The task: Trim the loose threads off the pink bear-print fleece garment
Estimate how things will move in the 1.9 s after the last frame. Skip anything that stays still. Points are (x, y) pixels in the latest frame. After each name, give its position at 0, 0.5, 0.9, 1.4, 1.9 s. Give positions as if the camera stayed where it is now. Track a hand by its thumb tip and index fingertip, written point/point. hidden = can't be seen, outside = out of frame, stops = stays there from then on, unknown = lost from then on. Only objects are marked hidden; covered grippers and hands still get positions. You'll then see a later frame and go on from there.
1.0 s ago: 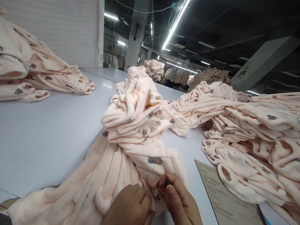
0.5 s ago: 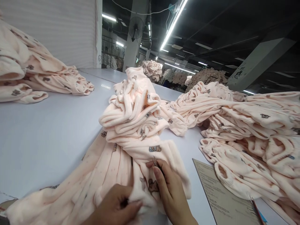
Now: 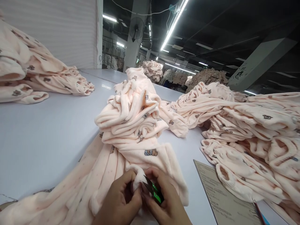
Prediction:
green thread snips: (154, 191) (154, 209) (150, 205) stops
left hand: (146, 187)/(139, 194) (129, 194)/(126, 182) (128, 194)/(127, 184) (130, 194)/(129, 185) (135, 188)/(133, 176)
right hand: (144, 193)/(145, 178) (150, 216)/(142, 202) (139, 203)/(141, 212) (138, 203)/(141, 210) (140, 199)/(144, 194)

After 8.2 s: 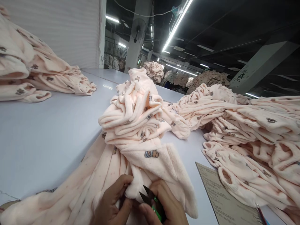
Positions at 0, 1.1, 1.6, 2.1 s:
green thread snips: hidden (153, 196) (161, 191) (169, 185)

